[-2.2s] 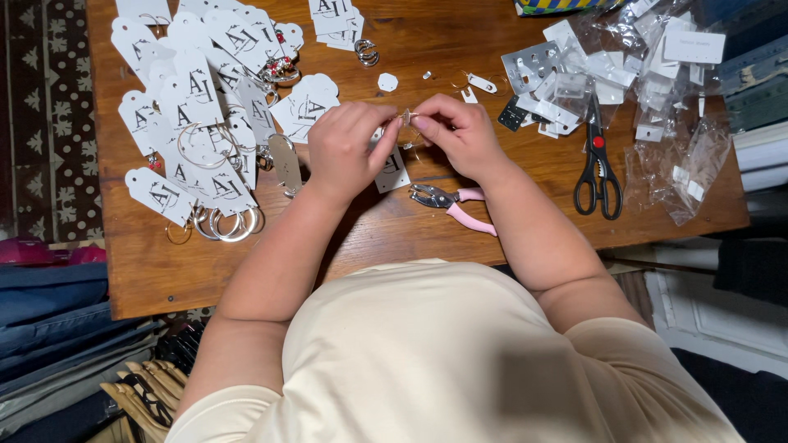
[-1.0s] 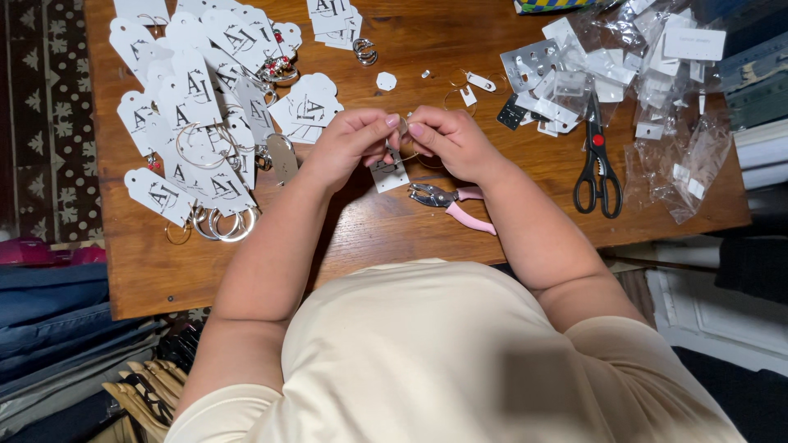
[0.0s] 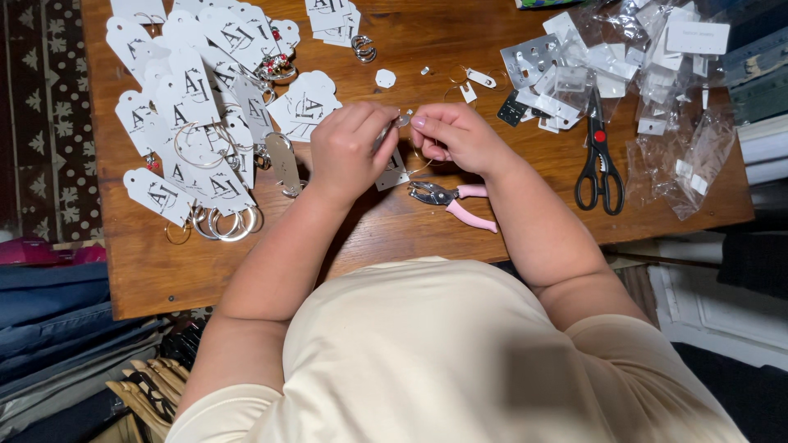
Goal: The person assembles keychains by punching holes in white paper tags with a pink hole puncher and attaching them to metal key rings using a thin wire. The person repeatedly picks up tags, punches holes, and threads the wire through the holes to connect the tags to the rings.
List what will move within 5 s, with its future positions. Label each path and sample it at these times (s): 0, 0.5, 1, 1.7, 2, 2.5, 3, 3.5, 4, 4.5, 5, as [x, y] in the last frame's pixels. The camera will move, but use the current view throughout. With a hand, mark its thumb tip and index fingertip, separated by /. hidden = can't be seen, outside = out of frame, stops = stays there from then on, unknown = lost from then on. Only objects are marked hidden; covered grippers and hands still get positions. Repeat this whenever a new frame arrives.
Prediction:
white paper tag with AJ logo and brown back: [392, 171] [392, 171] [392, 171] [392, 171] [392, 171] [392, 171] [392, 171] [392, 171] [392, 171] [388, 163] [367, 86]
thin gold hoop earring: [416, 146] [419, 155] [427, 133] [440, 90] [441, 82] [445, 114] [451, 91] [441, 82] [444, 75] [429, 98] [433, 127]
small white plastic earring tab: [400, 121] [398, 103] [397, 85] stops
left hand: [395, 122]/[398, 114] [402, 136]/[409, 115] [405, 59]/[394, 26] [418, 121]/[419, 109] [416, 105]/[407, 45] [430, 88]/[448, 43] [424, 56]/[433, 18] [415, 64]/[423, 52] [405, 66]/[403, 52] [387, 161]/[373, 121] [367, 78]/[363, 69]
right hand: [414, 119]/[414, 144] [414, 131]/[418, 155] [435, 104]/[435, 129] [457, 69]/[445, 92] [465, 60]/[452, 83] [454, 82]/[452, 107] [467, 74]/[466, 97] [466, 62]/[458, 85] [470, 59]/[462, 82] [446, 80]/[437, 97] [444, 97]/[441, 119]

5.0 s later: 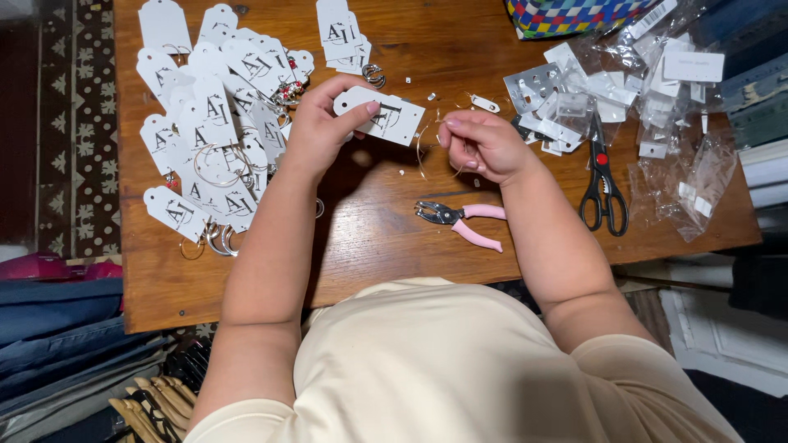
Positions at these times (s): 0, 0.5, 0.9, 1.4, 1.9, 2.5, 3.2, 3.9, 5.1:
white paper tag with AJ logo and brown back: [380, 116] [395, 128] [394, 141] [419, 192] [414, 174] [416, 173] [413, 177] [426, 148] [372, 104]
thin gold hoop earring: [440, 150] [443, 157] [441, 142] [422, 146] [429, 147] [440, 162] [440, 164] [448, 110] [394, 142]
left hand: [377, 105]/[374, 97] [391, 119]/[391, 110] [389, 139]/[393, 132] [415, 137]/[423, 145] [415, 134]/[421, 143] [422, 143]/[425, 151] [427, 147]/[428, 159] [427, 175]/[434, 118] [368, 103]/[364, 116]
right hand: [449, 122]/[447, 142] [445, 130]/[447, 150] [457, 115]/[447, 134] [438, 127]/[431, 154] [438, 131]/[424, 142] [433, 139]/[425, 149] [428, 144]/[428, 162] [475, 92]/[469, 113] [437, 182]/[437, 178]

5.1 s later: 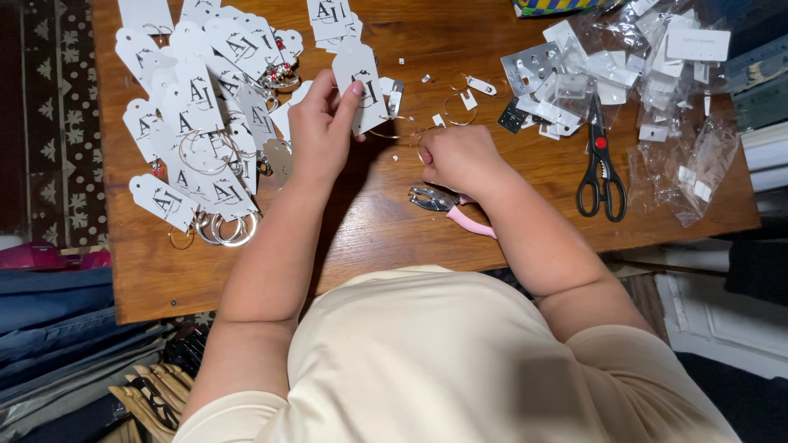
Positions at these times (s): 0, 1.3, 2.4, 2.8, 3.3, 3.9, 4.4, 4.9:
white paper tag with AJ logo and brown back: [359, 86] [344, 71] [371, 81] [371, 83] [335, 71] [353, 74] [361, 77] [363, 78]
thin gold hoop earring: [385, 127] [372, 104] [416, 127] [419, 118] [383, 91] [399, 117] stops
thin gold hoop earring: [431, 158] [440, 162] [425, 127] [427, 127] [399, 118] [417, 110] stops
left hand: [357, 85]/[354, 99] [346, 87]/[346, 71] [376, 101]/[376, 107] [377, 102]/[374, 110] [346, 85]/[338, 93] [363, 94]/[358, 99] [369, 98]/[367, 96] [374, 98]/[363, 113]
right hand: [431, 168]/[432, 164] [456, 182]/[454, 177] [434, 106]/[440, 109] [436, 105]/[446, 106] [421, 146]/[404, 105] [430, 111]/[437, 146] [432, 109]/[434, 144] [427, 115]/[432, 145]

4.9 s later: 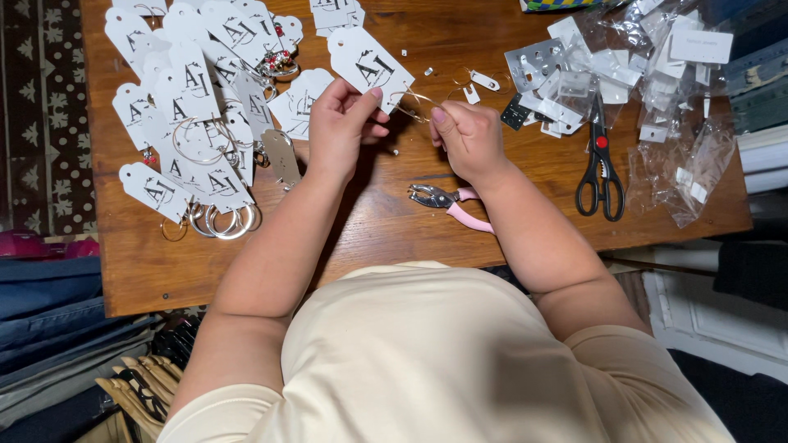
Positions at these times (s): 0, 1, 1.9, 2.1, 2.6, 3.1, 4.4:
white paper tag with AJ logo and brown back: [369, 69] [377, 76] [386, 71] [397, 73] [446, 98] [460, 69] [436, 111]
thin gold hoop earring: [409, 113] [408, 118] [398, 128] [404, 115] [421, 77] [422, 121] [421, 123]
thin gold hoop earring: [421, 108] [418, 107] [413, 125] [414, 122] [417, 117] stops
left hand: [379, 90]/[367, 105] [385, 97]/[370, 108] [388, 97]/[376, 113] [396, 102]/[393, 110] [422, 132]/[431, 115] [399, 106]/[403, 92] [393, 123]/[398, 110]
right hand: [435, 109]/[438, 140] [437, 104]/[442, 145] [413, 116]/[421, 160] [408, 131]/[397, 142] [444, 91]/[416, 109] [435, 103]/[447, 122] [436, 96]/[436, 99]

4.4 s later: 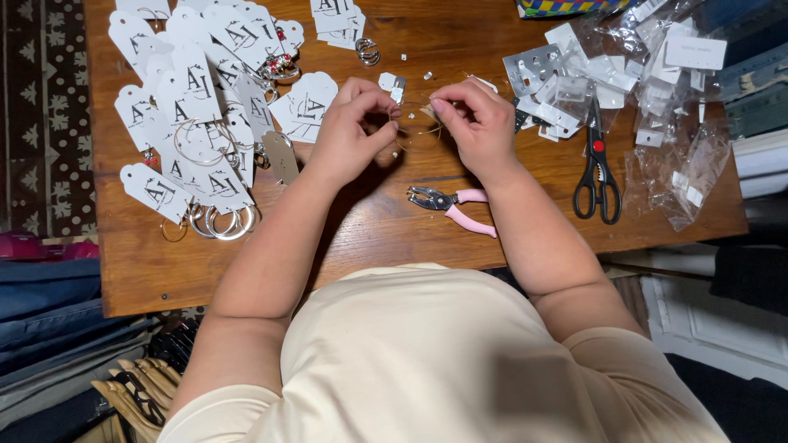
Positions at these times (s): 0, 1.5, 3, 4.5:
white paper tag with AJ logo and brown back: [435, 114] [434, 62] [418, 143] [394, 166]
thin gold hoop earring: [420, 126] [439, 69] [425, 203] [392, 158]
thin gold hoop earring: [415, 116] [412, 117] [420, 137] [408, 123]
left hand: [393, 125]/[397, 113] [409, 131]/[406, 129] [407, 150]/[399, 158] [408, 110]/[419, 97]
right hand: [435, 99]/[435, 103] [469, 76]/[469, 79] [424, 112]/[435, 124] [420, 113]/[425, 120]

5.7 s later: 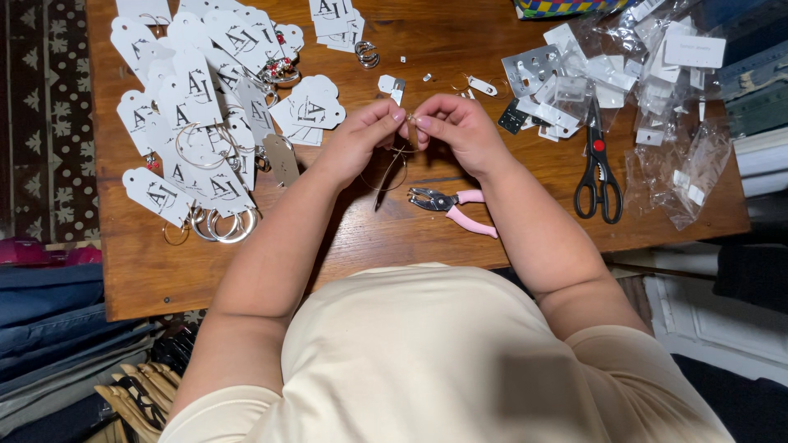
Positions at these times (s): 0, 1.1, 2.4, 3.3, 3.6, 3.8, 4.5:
white paper tag with AJ logo and brown back: [388, 180] [385, 178] [370, 136] [271, 34] [246, 20] outside outside
thin gold hoop earring: [383, 170] [388, 163] [374, 175] [294, 85] [276, 64] [280, 58] outside
thin gold hoop earring: [405, 134] [402, 133] [382, 180] [302, 90] [284, 68] [286, 62] [272, 12]
left hand: [406, 112]/[411, 130] [404, 112]/[401, 124] [348, 132]/[347, 127] [255, 19]/outside outside outside [166, 17]/[216, 35]
right hand: [414, 122]/[412, 122] [414, 120]/[410, 114] [434, 128]/[427, 104] [491, 171]/[490, 153] [494, 188]/[493, 171] [505, 184]/[502, 166] [507, 161]/[502, 145]

